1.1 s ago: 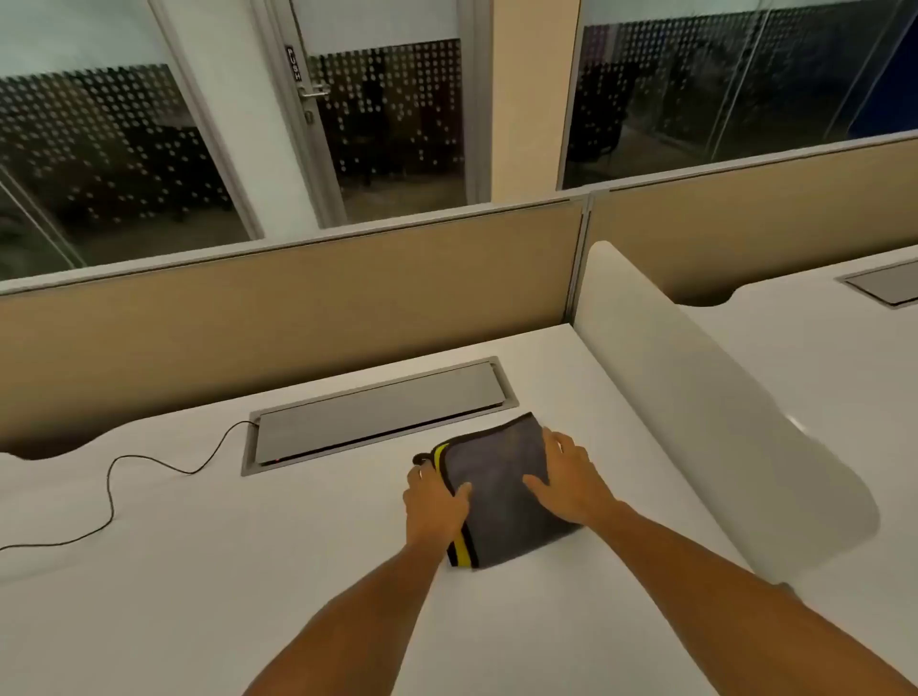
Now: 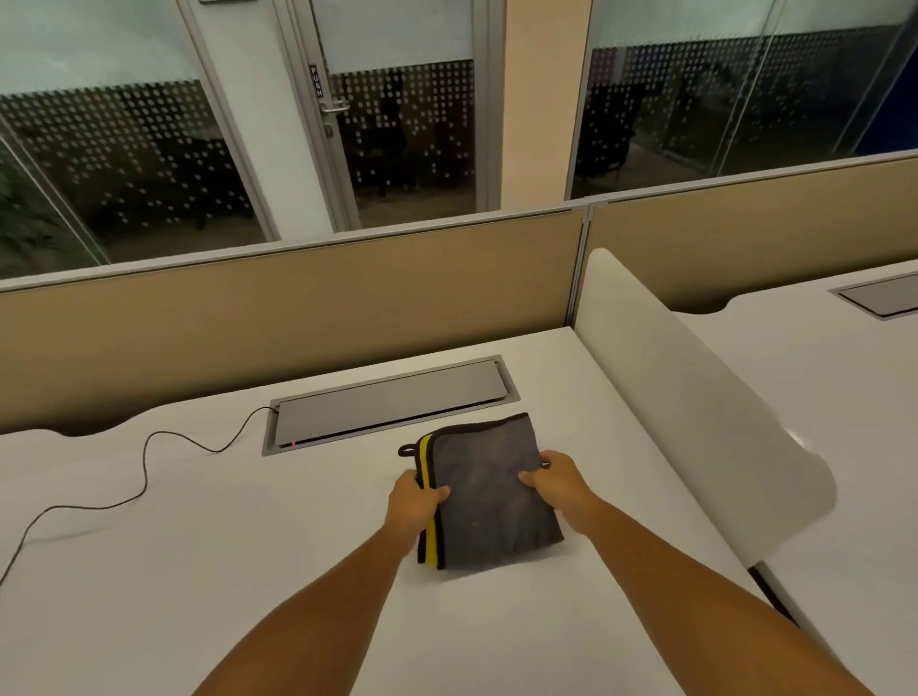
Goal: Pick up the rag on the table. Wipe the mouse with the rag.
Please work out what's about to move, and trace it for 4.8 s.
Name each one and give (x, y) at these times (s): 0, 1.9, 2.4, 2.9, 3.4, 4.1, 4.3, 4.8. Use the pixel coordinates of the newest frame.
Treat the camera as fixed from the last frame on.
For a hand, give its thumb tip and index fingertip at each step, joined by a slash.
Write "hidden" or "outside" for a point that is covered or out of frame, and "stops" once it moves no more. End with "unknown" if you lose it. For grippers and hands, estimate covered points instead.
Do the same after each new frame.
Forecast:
gray and yellow rag: (485, 492) (3, 679) (12, 681) outside outside outside outside outside
left hand: (445, 489)/(429, 478) outside outside outside outside outside outside outside
right hand: (520, 471)/(531, 461) (122, 592)/(116, 583) unknown

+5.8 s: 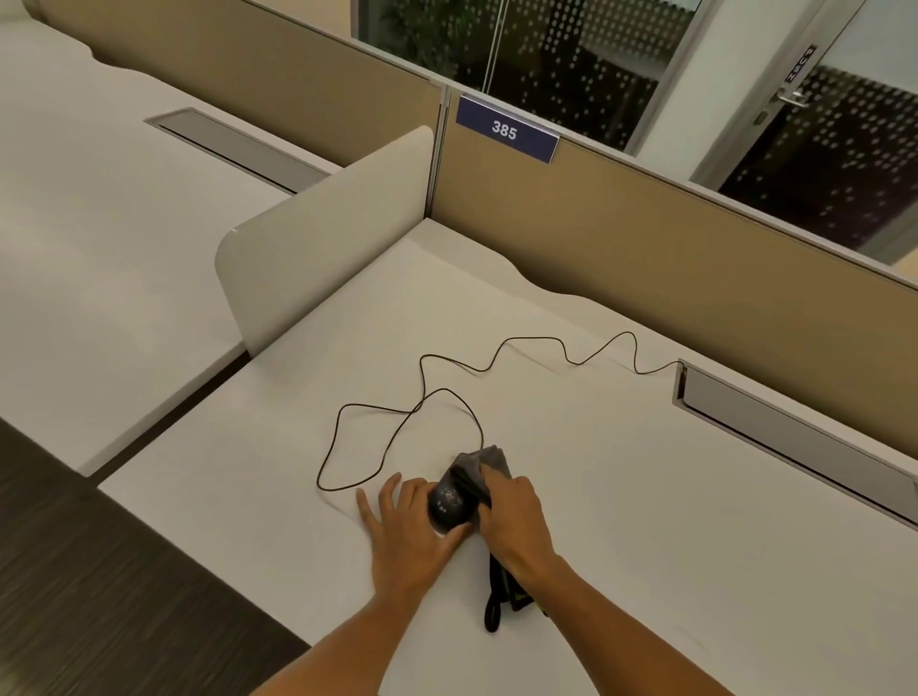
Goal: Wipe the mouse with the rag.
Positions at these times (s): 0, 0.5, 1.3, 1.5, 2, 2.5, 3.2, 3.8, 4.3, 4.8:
gray and yellow rag: (498, 534) (487, 555) (501, 560) (515, 532) (507, 453) (492, 481) (490, 503) (493, 537) (545, 534) (497, 518)
left hand: (473, 522)/(438, 494) (457, 521)/(437, 496) (473, 523)/(439, 493) (472, 520)/(439, 492) (471, 524)/(438, 497) (471, 523)/(437, 496) (468, 518)/(438, 492) (457, 535)/(437, 508) (473, 529)/(437, 502) (473, 516)/(440, 500)
right hand: (483, 496)/(476, 466) (463, 516)/(461, 480) (506, 514)/(497, 500) (516, 484)/(512, 469) (490, 440)/(482, 417) (474, 469)/(460, 440) (465, 506)/(440, 469) (486, 529)/(453, 511) (523, 490)/(513, 471) (455, 489)/(446, 472)

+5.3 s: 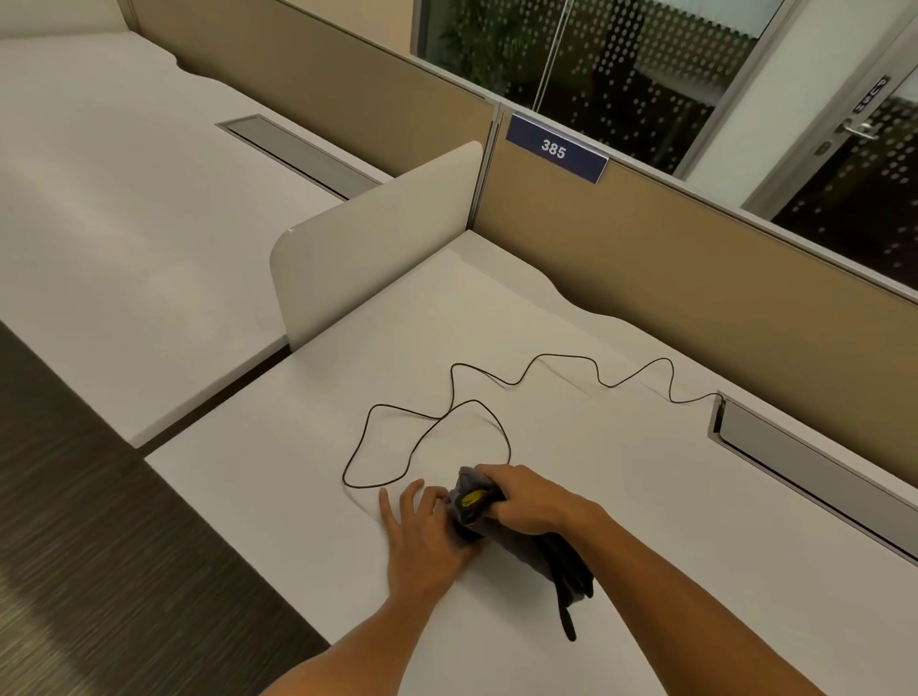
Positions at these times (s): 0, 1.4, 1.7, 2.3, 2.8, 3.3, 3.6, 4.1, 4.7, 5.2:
gray and yellow rag: (519, 540) (517, 504) (512, 507) (563, 491) (531, 507) (519, 516) (537, 491) (534, 494) (522, 495) (513, 513)
right hand: (482, 505)/(467, 489) (498, 472)/(504, 460) (494, 483)/(493, 471) (572, 454)/(574, 453) (532, 464)/(554, 436) (511, 464)/(508, 442) (540, 446)/(526, 415) (528, 454)/(518, 422) (498, 466)/(494, 437) (495, 485)/(477, 453)

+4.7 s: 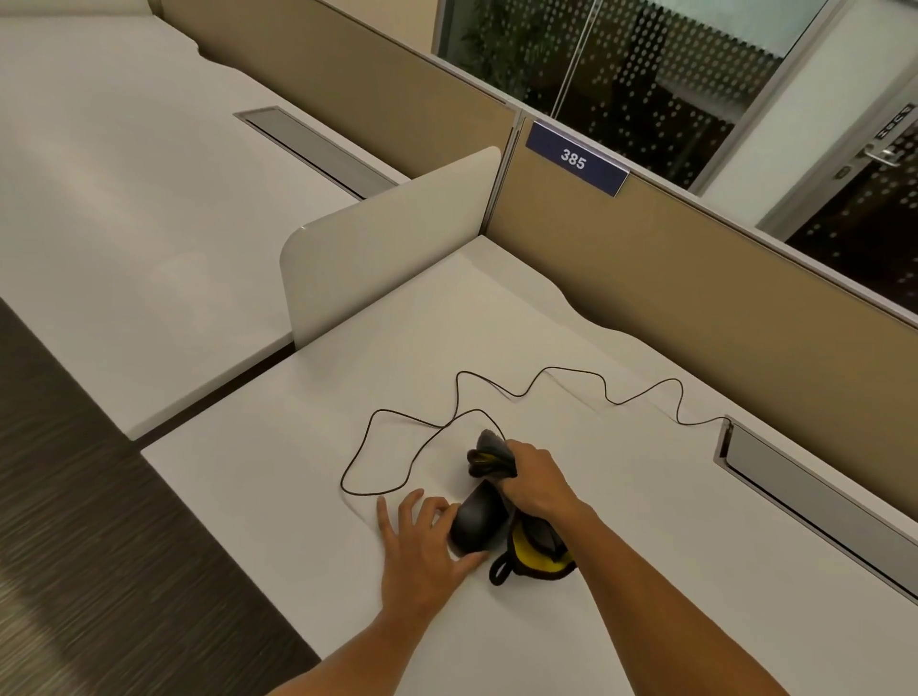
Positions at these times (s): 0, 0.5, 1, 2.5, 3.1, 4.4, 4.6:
gray and yellow rag: (522, 512) (513, 531) (513, 544) (509, 515) (555, 533) (545, 512) (532, 509)
right hand: (500, 481)/(497, 450) (495, 500)/(479, 466) (487, 513)/(476, 492) (485, 484)/(480, 434) (549, 489)/(562, 477) (543, 466)/(570, 444) (516, 471)/(535, 422)

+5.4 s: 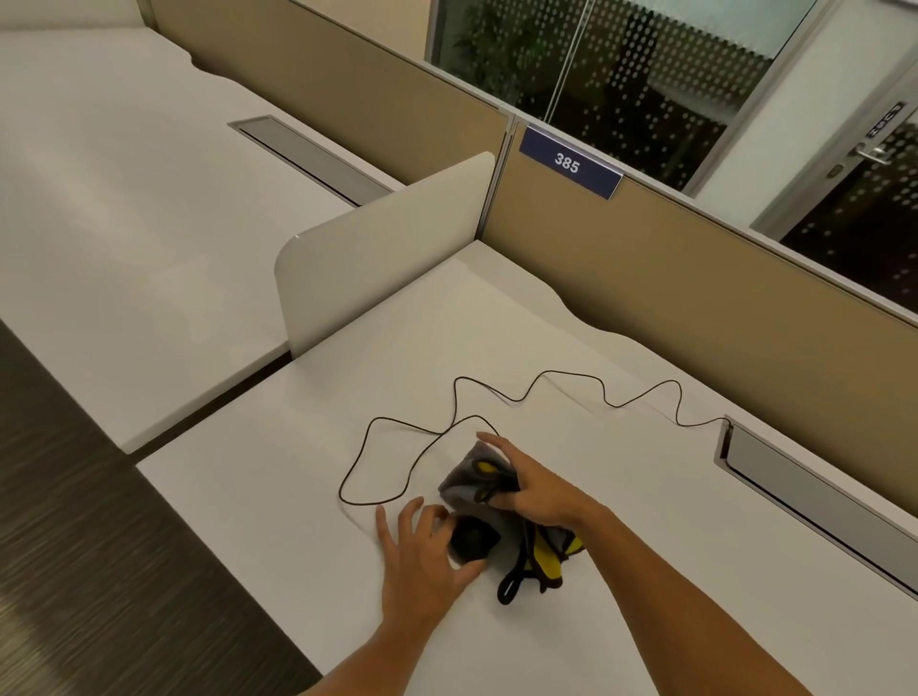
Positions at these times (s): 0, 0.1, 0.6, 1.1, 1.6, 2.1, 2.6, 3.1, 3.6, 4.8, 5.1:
gray and yellow rag: (511, 517) (514, 507) (522, 492) (520, 504) (559, 526) (530, 530) (510, 534) (504, 565) (534, 481) (538, 471) (536, 487)
left hand: (488, 563)/(459, 531) (489, 562)/(459, 532) (488, 559)/(455, 531) (488, 556)/(455, 532) (488, 561)/(454, 533) (481, 567)/(454, 528) (469, 571)/(455, 532) (466, 586)/(454, 531) (488, 556)/(453, 532) stops
right hand: (487, 493)/(476, 432) (497, 477)/(498, 423) (525, 482)/(490, 423) (510, 492)/(474, 439) (551, 485)/(571, 456) (539, 487)/(574, 467) (524, 492)/(563, 461) (511, 515)/(555, 475) (534, 471)/(515, 404) (522, 443)/(525, 397) (521, 460)/(531, 405)

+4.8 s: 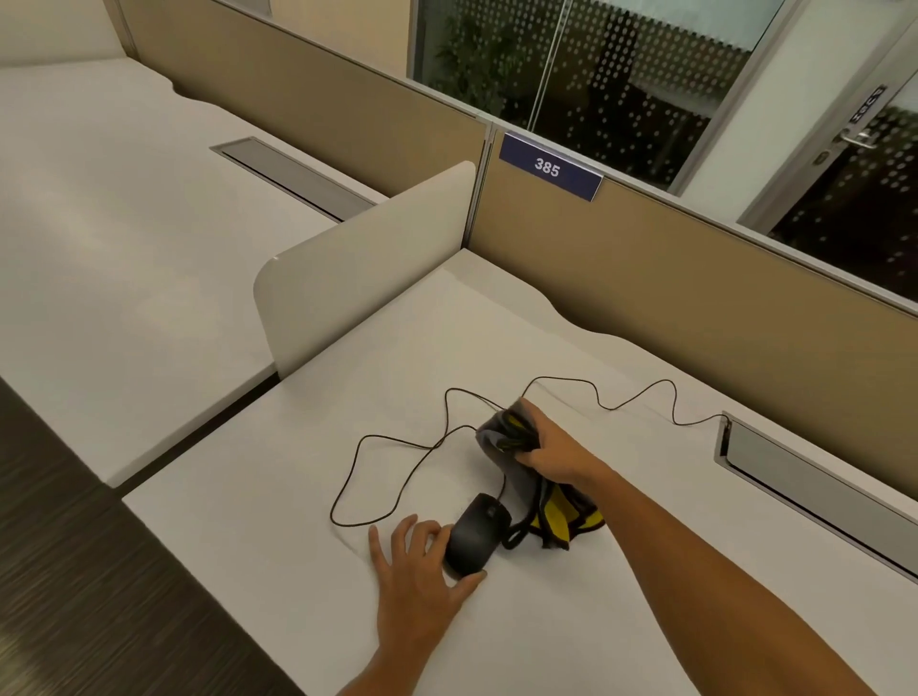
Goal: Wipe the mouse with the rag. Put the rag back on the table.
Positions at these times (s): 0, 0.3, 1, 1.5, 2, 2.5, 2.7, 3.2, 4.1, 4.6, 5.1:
gray and yellow rag: (532, 481) (531, 497) (494, 522) (512, 603) (661, 693) outside outside outside outside outside outside
left hand: (484, 574)/(450, 549) (483, 572)/(447, 547) (480, 577)/(448, 543) (457, 590)/(446, 546) (480, 559)/(437, 517) outside outside outside outside outside outside
right hand: (515, 453)/(516, 406) (515, 470)/(523, 413) (490, 511)/(477, 438) (488, 585)/(486, 523) (659, 666)/(654, 629) outside/(803, 685) outside outside outside outside outside

